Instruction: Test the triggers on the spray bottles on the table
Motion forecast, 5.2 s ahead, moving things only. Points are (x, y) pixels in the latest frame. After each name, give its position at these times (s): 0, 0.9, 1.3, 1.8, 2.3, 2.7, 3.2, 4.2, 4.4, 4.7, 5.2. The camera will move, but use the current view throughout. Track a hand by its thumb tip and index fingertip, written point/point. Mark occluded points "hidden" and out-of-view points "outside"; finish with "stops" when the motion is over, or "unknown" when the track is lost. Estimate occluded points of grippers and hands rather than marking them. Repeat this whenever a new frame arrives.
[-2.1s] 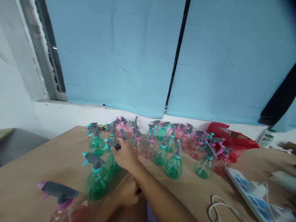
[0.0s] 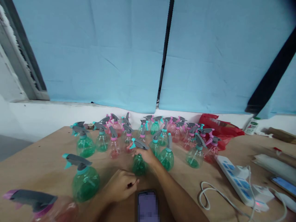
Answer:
green spray bottle: (139, 160) (139, 160) (138, 159) (96, 159) stops
pink spray bottle: (114, 146) (114, 146) (114, 146) (114, 146) (114, 146) (113, 145) (126, 149) (142, 161) stops
left hand: (136, 180)/(128, 189) (137, 181)/(128, 190) (137, 183)/(128, 191) (132, 189)/(139, 183) (135, 189)/(137, 190) (134, 188)/(128, 194) (137, 185)/(130, 193) (138, 184)/(129, 192) stops
right hand: (135, 151)/(130, 147) (134, 149)/(130, 148) (137, 147)/(134, 146) (94, 145)/(94, 149) (100, 141)/(100, 139) (108, 135)/(110, 133) (127, 138)/(127, 135) (138, 151)/(135, 152) stops

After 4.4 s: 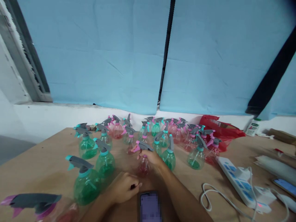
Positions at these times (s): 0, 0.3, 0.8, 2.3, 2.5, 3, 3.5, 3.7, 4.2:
pink spray bottle: (144, 162) (144, 162) (144, 162) (117, 152) stops
pink spray bottle: (130, 142) (130, 142) (130, 142) (130, 142) (130, 143) (129, 144) (138, 156) (140, 158) (144, 160)
left hand: (140, 184)/(131, 191) (141, 184)/(131, 192) (140, 184)/(131, 191) (134, 191)/(132, 196) (135, 190)/(132, 194) (139, 185)/(132, 193) (140, 183)/(132, 191) stops
right hand: (141, 153)/(137, 153) (142, 153)/(137, 151) (141, 152)/(136, 152) (111, 140)/(114, 136) (120, 134)/(123, 128) (129, 134)/(129, 130) (136, 142)/(137, 137) (137, 148)/(135, 142) (140, 152)/(137, 153)

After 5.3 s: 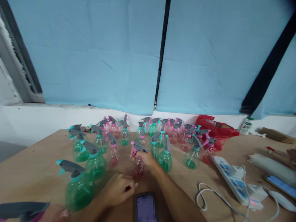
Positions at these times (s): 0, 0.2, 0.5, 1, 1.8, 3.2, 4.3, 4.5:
pink spray bottle: (139, 162) (138, 163) (139, 162) (131, 152) (128, 148) stops
pink spray bottle: (142, 136) (142, 136) (142, 136) (142, 136) (138, 144) (140, 160) (141, 162) (141, 162)
right hand: (136, 153)/(133, 154) (135, 154)/(131, 154) (136, 153)/(133, 153) (130, 143)/(131, 137) (136, 129)/(137, 123) (136, 150)/(140, 141) (137, 152)/(134, 152) (137, 153)/(133, 153)

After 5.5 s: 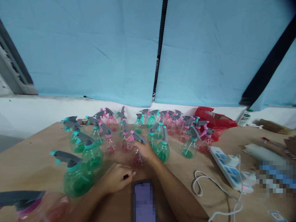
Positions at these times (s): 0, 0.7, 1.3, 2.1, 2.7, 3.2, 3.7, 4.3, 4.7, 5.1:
pink spray bottle: (137, 152) (136, 151) (132, 114) (135, 134) (136, 127) stops
green spray bottle: (152, 138) (152, 138) (152, 138) (152, 138) (152, 138) (144, 142) (132, 151) (130, 157) (136, 157) (137, 157)
right hand: (134, 144)/(128, 141) (137, 139)/(137, 134) (141, 105)/(140, 104) (137, 125)/(138, 119) (146, 117)/(147, 112) (147, 127)/(147, 130) (145, 140)/(139, 142) (125, 149)/(123, 144) (133, 144)/(128, 144) (133, 146)/(127, 145)

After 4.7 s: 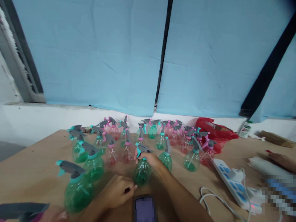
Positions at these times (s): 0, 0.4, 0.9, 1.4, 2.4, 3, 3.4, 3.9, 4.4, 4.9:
green spray bottle: (142, 168) (144, 169) (144, 167) (144, 167) (151, 153) (154, 145) (154, 145) (158, 142) stops
green spray bottle: (165, 158) (165, 158) (165, 158) (165, 158) (165, 158) (165, 158) (165, 158) (165, 158) (162, 161) (148, 167)
right hand: (138, 155)/(132, 154) (137, 157)/(132, 156) (137, 156)/(131, 154) (137, 155)/(131, 153) (149, 136)/(149, 138) (153, 134)/(153, 132) (155, 133)/(155, 131) (161, 142)/(167, 132) (162, 148)/(161, 143) (145, 156)/(139, 154)

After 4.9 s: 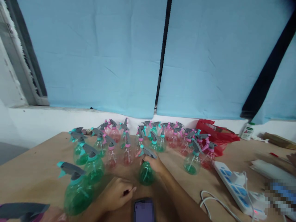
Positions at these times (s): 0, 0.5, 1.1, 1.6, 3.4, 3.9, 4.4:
green spray bottle: (147, 169) (147, 169) (148, 169) (147, 169) (166, 161) stops
pink spray bottle: (37, 215) (37, 215) (37, 215) (37, 215) (37, 215) (92, 180) (128, 157)
right hand: (144, 158)/(139, 156) (145, 159)/(140, 158) (145, 160)/(142, 160) (145, 159)/(141, 159) (87, 192)/(85, 184) unknown

